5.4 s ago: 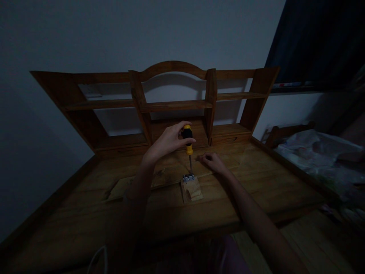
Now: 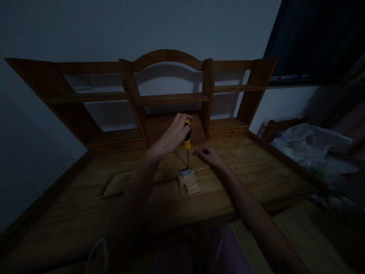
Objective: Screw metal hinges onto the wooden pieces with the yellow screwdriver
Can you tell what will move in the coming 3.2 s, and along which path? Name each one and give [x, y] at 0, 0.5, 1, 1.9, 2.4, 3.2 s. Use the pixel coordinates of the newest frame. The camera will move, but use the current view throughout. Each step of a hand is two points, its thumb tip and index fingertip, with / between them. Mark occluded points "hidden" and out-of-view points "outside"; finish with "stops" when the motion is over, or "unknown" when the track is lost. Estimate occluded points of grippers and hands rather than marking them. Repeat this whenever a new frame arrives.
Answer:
left hand: [191, 125]/[196, 121] [191, 128]/[199, 122] [194, 129]/[198, 123] [192, 127]/[199, 121] [194, 131]/[198, 121] [195, 134]/[200, 118]

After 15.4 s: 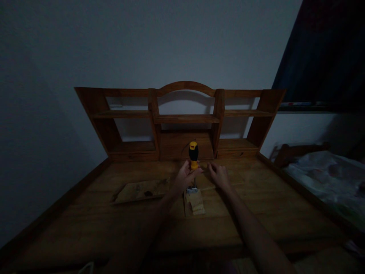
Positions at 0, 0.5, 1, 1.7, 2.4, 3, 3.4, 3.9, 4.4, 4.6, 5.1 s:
left hand: [200, 169]/[197, 162] [199, 167]/[195, 163] [200, 160]/[207, 147] [202, 150]/[207, 145] [201, 150]/[206, 146] [203, 154]/[206, 144] [202, 154]/[209, 142] [202, 153]/[204, 143] [203, 157]/[203, 145] [201, 157]/[203, 144] [202, 158]/[207, 141]

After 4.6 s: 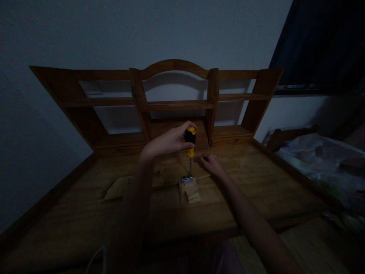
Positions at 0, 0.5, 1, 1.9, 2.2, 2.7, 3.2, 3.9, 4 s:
yellow and black screwdriver: [190, 148] [193, 148] [191, 148] [190, 148] [190, 149] [192, 149] [191, 147] [179, 125] [176, 124]
left hand: [195, 146]/[196, 132] [196, 146]/[201, 127] [199, 142]/[195, 133] [196, 141]/[195, 133] [198, 145]/[196, 135] [194, 145]/[199, 132] [197, 148]/[194, 136] [186, 119]/[177, 105] [184, 117]/[174, 104]
right hand: [200, 158]/[199, 162] [200, 158]/[200, 162] [200, 158]/[200, 162] [200, 158]/[200, 162] [200, 157]/[200, 162] [200, 157]/[200, 162] [199, 158]/[200, 163] [191, 175]/[191, 175] [191, 175]/[191, 176]

